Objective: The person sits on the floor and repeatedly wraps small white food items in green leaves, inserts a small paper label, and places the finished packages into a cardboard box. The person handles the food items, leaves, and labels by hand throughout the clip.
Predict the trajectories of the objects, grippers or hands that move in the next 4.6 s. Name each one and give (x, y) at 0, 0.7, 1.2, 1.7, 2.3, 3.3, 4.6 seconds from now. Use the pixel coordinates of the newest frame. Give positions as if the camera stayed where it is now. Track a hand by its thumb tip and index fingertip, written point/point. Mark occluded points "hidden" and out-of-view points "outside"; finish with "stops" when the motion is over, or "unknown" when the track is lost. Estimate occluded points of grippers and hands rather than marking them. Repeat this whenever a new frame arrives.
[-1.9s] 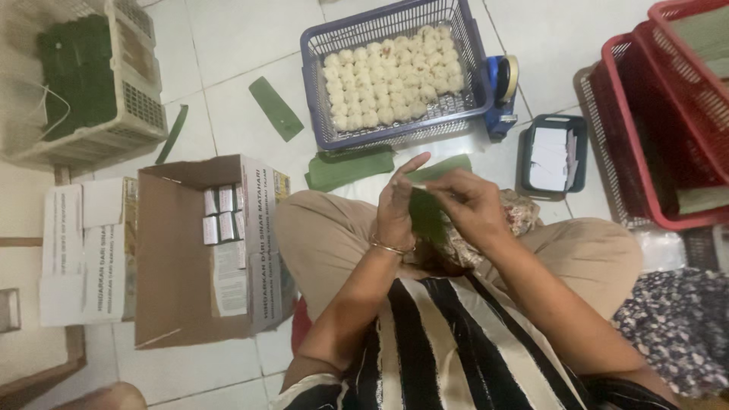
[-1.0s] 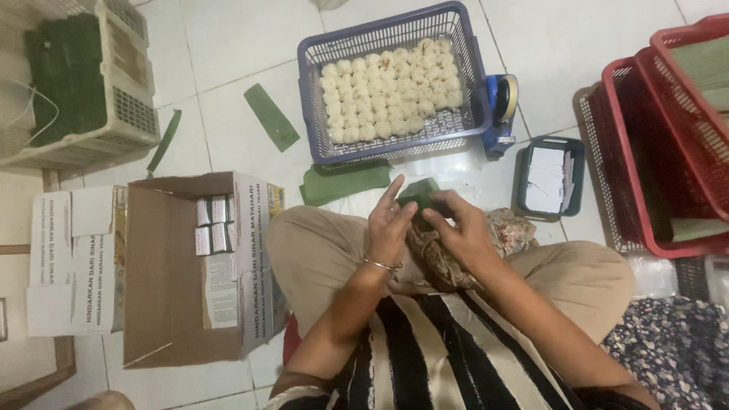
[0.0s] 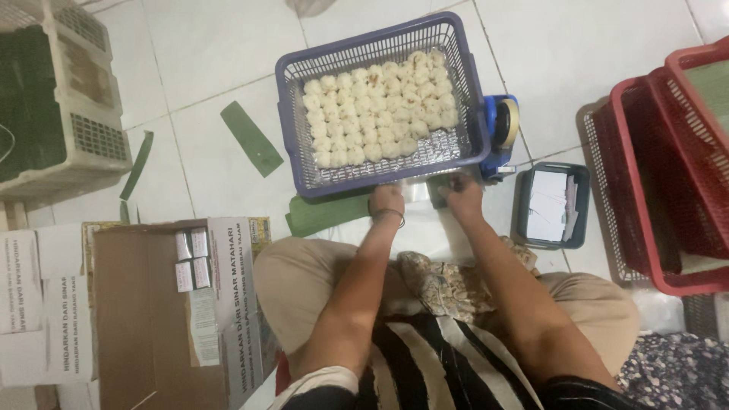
green leaf-wrapped package: (440, 190) (410, 231) (430, 252) (412, 259) (427, 263) (405, 273) (438, 245)
clear plastic sleeve: (410, 191) (377, 244) (429, 260) (415, 265) (431, 270) (407, 280) (442, 245)
left hand: (401, 179)/(398, 185) (372, 244)/(372, 243) (431, 253)/(426, 228) (426, 256)/(416, 237) (441, 258)/(433, 237) (415, 275)/(402, 240) (424, 241)/(424, 236)
right hand: (432, 179)/(443, 165) (419, 231)/(428, 219) (451, 252)/(447, 248) (535, 215)/(540, 214) (559, 215)/(556, 216) (424, 276)/(425, 267) (510, 171)/(509, 166)

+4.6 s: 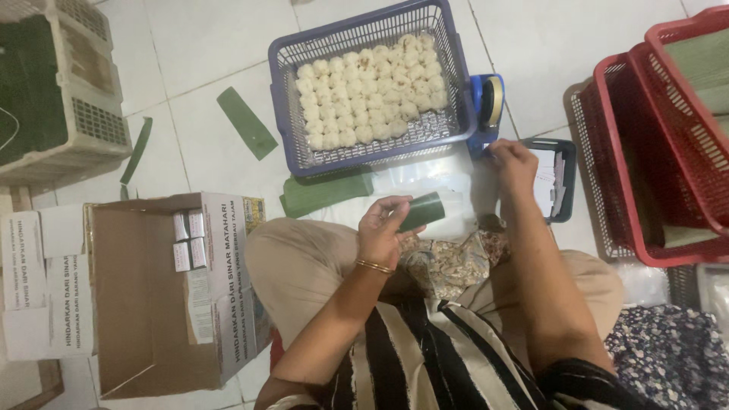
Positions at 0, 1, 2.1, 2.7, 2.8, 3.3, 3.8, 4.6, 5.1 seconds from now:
green leaf-wrapped package: (420, 212) (410, 238) (186, 283) (196, 284) stops
white food ball: hidden hidden hidden hidden hidden hidden hidden (409, 100) (430, 128)
thin translucent plastic sheet: hidden hidden hidden hidden hidden (415, 216) (345, 145) (404, 86) (427, 115)
clear plastic sleeve: (423, 211) (408, 243) (178, 287) hidden hidden hidden hidden hidden hidden
left hand: (405, 207)/(406, 203) (411, 246)/(408, 237) (199, 285)/(182, 292) (181, 214)/(164, 213) (243, 189)/(232, 182) (394, 210)/(385, 206) (357, 133)/(350, 139) (405, 110)/(407, 112) (429, 125)/(426, 120)
right hand: (490, 141)/(490, 137) (421, 243)/(430, 230) (334, 218)/(339, 198) (446, 194)/(451, 185) (461, 192)/(465, 186) (455, 212)/(455, 204) (457, 205)/(457, 200) (458, 187)/(456, 180) (462, 186)/(463, 174)

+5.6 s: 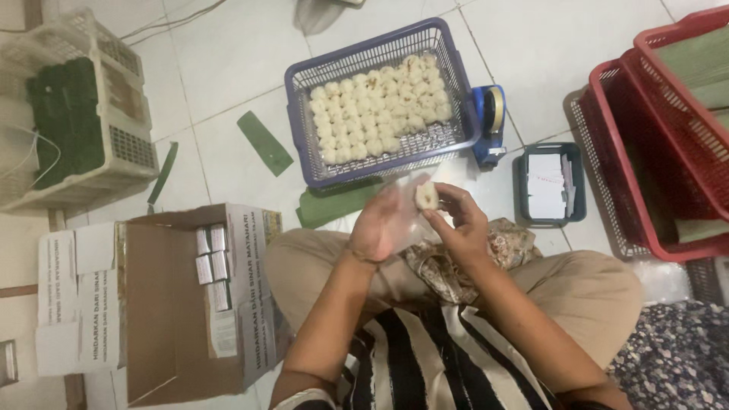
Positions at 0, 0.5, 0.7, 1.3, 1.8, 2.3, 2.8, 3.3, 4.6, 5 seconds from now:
green leaf wrapper: hidden hidden hidden hidden hidden (326, 196) (332, 201) (358, 219) (431, 217) (429, 214)
white food ball: (426, 196) (402, 243) (405, 239) (405, 214) (382, 204) (386, 206) (401, 220) (411, 218) hidden hidden
thin translucent plastic sheet: (407, 208) (394, 217) (397, 209) (403, 208) (384, 208) (382, 205) (393, 217) (405, 219) hidden hidden
left hand: (396, 195)/(410, 180) (377, 207)/(397, 195) (399, 220)/(380, 194) (410, 210)/(407, 195) (390, 208)/(374, 191) (359, 214)/(362, 201) (303, 201)/(296, 192) (333, 207)/(349, 209) (422, 229)/(419, 193) (429, 220)/(413, 195)
right hand: (428, 212)/(437, 184) (392, 254)/(395, 226) (407, 226)/(420, 204) (411, 231)/(422, 198) (398, 212)/(397, 198) (396, 202)/(391, 199) (406, 226)/(405, 215) (418, 219)/(416, 203) (428, 238)/(439, 214) (438, 229)/(444, 209)

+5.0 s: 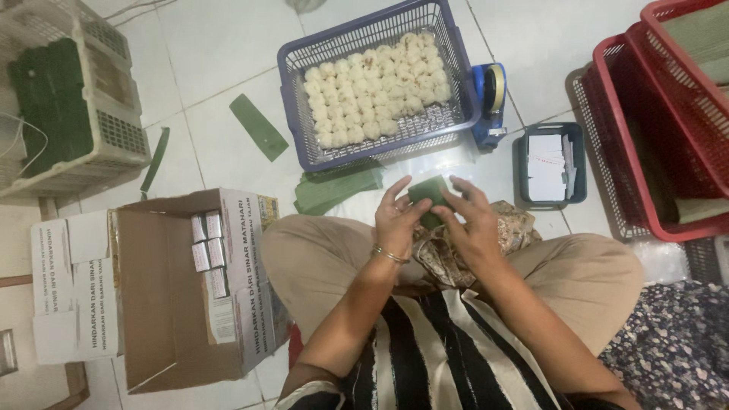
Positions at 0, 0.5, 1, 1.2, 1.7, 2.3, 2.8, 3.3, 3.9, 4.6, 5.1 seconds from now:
green leaf wrapper: (428, 196) (448, 183) (457, 183) (459, 179) (419, 196) (414, 220) (439, 201) (441, 204) (416, 206) (380, 219) (392, 219)
small paper label: hidden hidden hidden hidden hidden hidden hidden hidden (560, 161) (509, 184) (412, 214)
clear plastic sleeve: hidden hidden (397, 163) (376, 178) (418, 202) (416, 224) (438, 207) (440, 210) (417, 210) (384, 222) (397, 221)
left hand: (428, 203)/(412, 177) (429, 162)/(410, 158) (382, 158)/(381, 159) (372, 176)/(367, 173) (410, 203)/(402, 180) (427, 217)/(414, 196) (444, 200)/(437, 178) (449, 200)/(440, 181) (426, 201)/(416, 184) (391, 211)/(382, 192) (407, 216)/(393, 189)
right hand: (437, 211)/(443, 190) (449, 186)/(464, 180) (454, 182)/(466, 164) (457, 180)/(465, 168) (433, 201)/(438, 188) (462, 203)/(463, 194) (548, 167)/(546, 164) (552, 160)/(551, 157) (554, 153)/(563, 151) (515, 186)/(512, 180) (420, 207)/(421, 199)

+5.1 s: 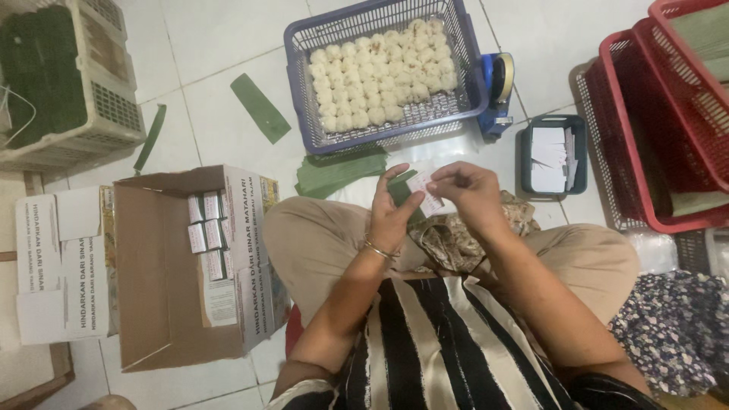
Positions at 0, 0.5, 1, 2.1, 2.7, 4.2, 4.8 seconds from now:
green leaf wrapper: (408, 196) (409, 190) (439, 192) (437, 176) (431, 208) hidden (200, 264)
small paper label: (426, 192) (415, 190) hidden (436, 168) (442, 197) hidden (200, 264)
clear plastic sleeve: (410, 199) (418, 187) (452, 178) (447, 170) (418, 218) hidden hidden
left hand: (421, 195)/(407, 167) (421, 180)/(407, 163) (439, 172)/(440, 167) (444, 191)/(446, 181) (417, 235)/(415, 212) (192, 209)/(175, 210) (464, 200)/(462, 197)
right hand: (434, 186)/(435, 178) (425, 212)/(437, 169) (512, 111)/(520, 102) (484, 154)/(483, 147) (435, 216)/(425, 196) (472, 182)/(475, 170) (492, 172)/(494, 165)

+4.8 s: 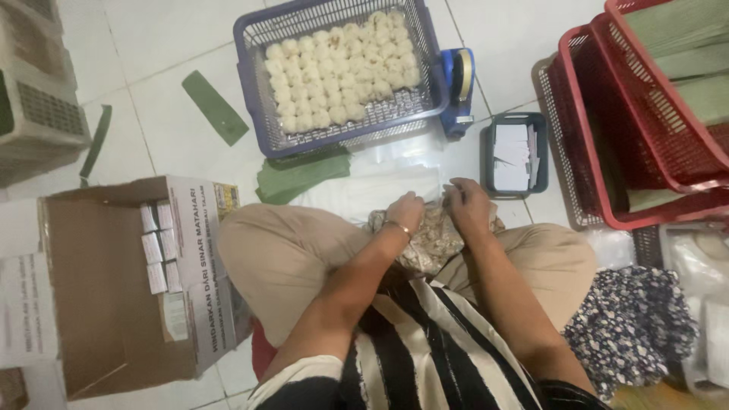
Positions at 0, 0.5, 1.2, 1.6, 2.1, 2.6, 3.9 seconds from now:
white food ball: hidden hidden hidden hidden (352, 83) (390, 114) (351, 222)
thin translucent plastic sheet: (401, 188) (414, 188) (342, 146) (356, 101) (354, 83) (377, 117) (365, 203)
left hand: (425, 204)/(423, 201) (417, 188)/(401, 193) (311, 128)/(313, 122) (353, 96)/(354, 94) (363, 95)/(361, 94) (385, 113)/(388, 108) (321, 198)/(367, 167)
right hand: (447, 178)/(450, 171) (449, 171)/(451, 165) (404, 193)/(406, 174) (406, 191)/(407, 174) (405, 179)/(405, 166) (417, 177)/(415, 163) (356, 242)/(358, 219)

